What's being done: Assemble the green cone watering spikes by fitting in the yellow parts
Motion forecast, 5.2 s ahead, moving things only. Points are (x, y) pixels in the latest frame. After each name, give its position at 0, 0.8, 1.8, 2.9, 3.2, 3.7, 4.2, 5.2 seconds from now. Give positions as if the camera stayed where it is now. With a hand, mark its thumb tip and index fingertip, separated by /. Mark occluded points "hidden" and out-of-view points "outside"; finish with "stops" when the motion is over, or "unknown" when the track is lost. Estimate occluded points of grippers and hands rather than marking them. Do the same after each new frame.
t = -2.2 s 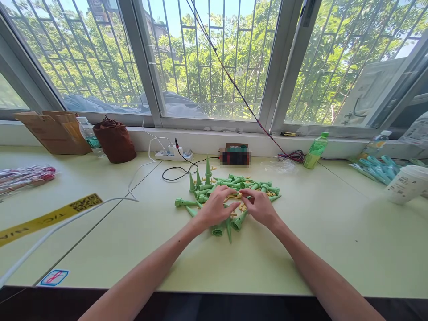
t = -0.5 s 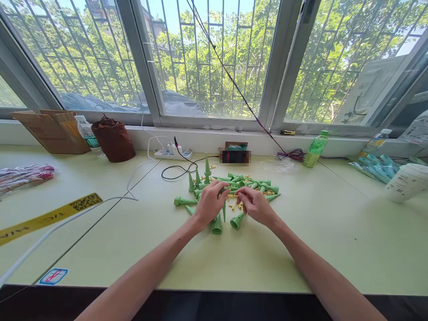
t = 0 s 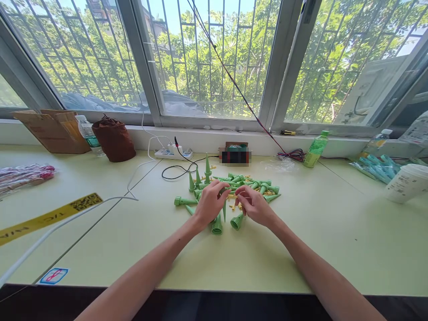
left hand: (229, 190)/(231, 190) (233, 193)/(234, 191) (235, 201)/(239, 190) stops

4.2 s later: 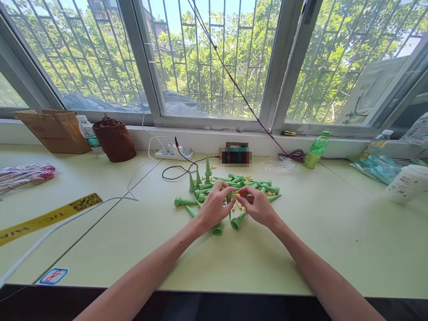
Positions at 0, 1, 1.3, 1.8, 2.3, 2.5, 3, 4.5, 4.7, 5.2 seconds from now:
right hand: (236, 196)/(236, 196) (236, 196)/(237, 198) (238, 194)/(241, 207) (237, 195)/(241, 206) stops

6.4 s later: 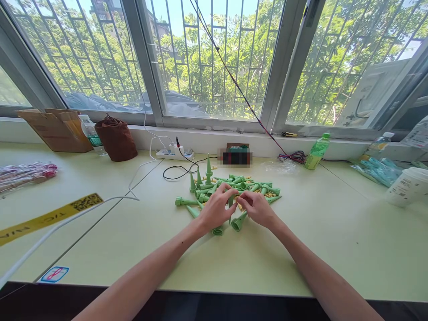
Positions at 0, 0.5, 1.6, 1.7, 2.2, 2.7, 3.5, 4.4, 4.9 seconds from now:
green cone watering spike: (231, 204) (231, 204) (233, 199) (233, 199) (232, 199) (231, 198) (207, 170) (185, 164) (190, 169)
small yellow valve part: (237, 198) (238, 198) (241, 197) (241, 197) (239, 198) (236, 197) (213, 171) hidden hidden
left hand: (236, 202)/(240, 195) (236, 203)/(240, 196) (239, 200)/(243, 199) (239, 201)/(243, 200) (241, 201)/(240, 203) (240, 200)/(236, 206) (214, 173)/(213, 174) (191, 162)/(191, 166) (195, 168)/(194, 173)
right hand: (237, 198)/(240, 206) (239, 198)/(245, 209) (242, 189)/(249, 207) (242, 188)/(249, 206) (240, 191)/(249, 209) (238, 193)/(245, 209) (239, 192)/(247, 208) (238, 195)/(246, 211) (237, 196)/(244, 212)

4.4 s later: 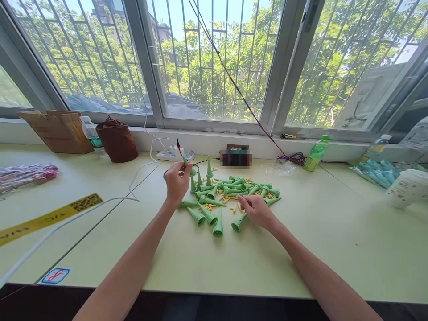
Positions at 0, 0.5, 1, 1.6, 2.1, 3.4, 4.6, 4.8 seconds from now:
green cone watering spike: (211, 202) (211, 202) (211, 202) (211, 202) (211, 202) (218, 203) (225, 192) (226, 190)
left hand: (191, 164)/(191, 167) (196, 169)/(194, 174) (196, 171)/(195, 175) (194, 168)/(190, 167) (220, 187)/(223, 187) (227, 199)/(232, 194) (223, 197)/(223, 195) (226, 195)/(224, 192)
right hand: (238, 196)/(246, 212) (237, 197)/(244, 214) (238, 198)/(243, 213) (237, 197)/(244, 212) (237, 198)/(246, 212) (240, 199)/(239, 204) (241, 202)/(238, 203) (241, 204)/(236, 202)

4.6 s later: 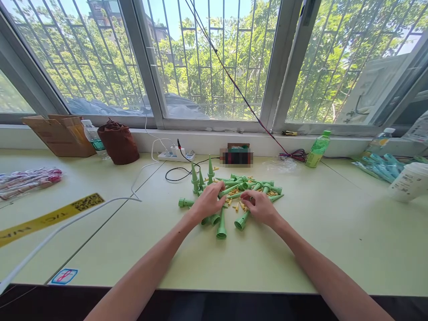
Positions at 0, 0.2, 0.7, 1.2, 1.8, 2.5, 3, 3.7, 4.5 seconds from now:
small yellow valve part: hidden hidden hidden hidden (240, 203) (239, 197) stops
left hand: (226, 196)/(226, 194) (228, 193)/(227, 191) (236, 193)/(231, 188) (238, 193)/(234, 193) (239, 193)/(232, 196) (237, 191)/(233, 194) (235, 187)/(232, 191) (235, 187)/(231, 194) (238, 190)/(231, 197)
right hand: (243, 200)/(240, 201) (244, 202)/(239, 200) (242, 206)/(238, 201) (243, 206)/(238, 202) (243, 205)/(238, 202) (243, 199)/(238, 198) (242, 193)/(243, 192) (242, 194)/(243, 193) (240, 196)/(240, 198)

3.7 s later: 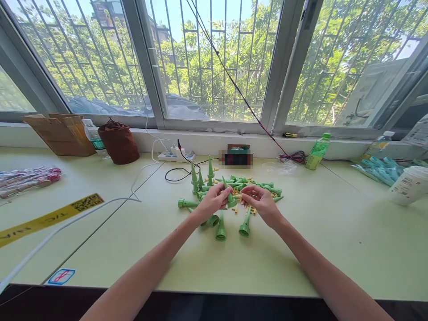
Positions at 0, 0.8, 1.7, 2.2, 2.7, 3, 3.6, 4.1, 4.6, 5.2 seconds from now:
green cone watering spike: (229, 195) (231, 199) (231, 198) (233, 197) (234, 194) (235, 196) stops
left hand: (235, 188)/(231, 195) (238, 191)/(231, 198) (237, 190)/(230, 197) (240, 197)/(231, 202) (230, 185)/(236, 195) (237, 188)/(233, 194) (240, 191)/(236, 197) (243, 202)/(238, 192) (241, 198)/(239, 193) (240, 200)/(242, 197)
right hand: (242, 195)/(243, 194) (239, 197)/(240, 199) (238, 199)/(237, 201) (240, 196)/(241, 208) (241, 195)/(241, 200) (242, 195)/(241, 200) (245, 192)/(243, 198) (244, 191)/(245, 198) (244, 190)/(245, 199) (244, 191)/(247, 201)

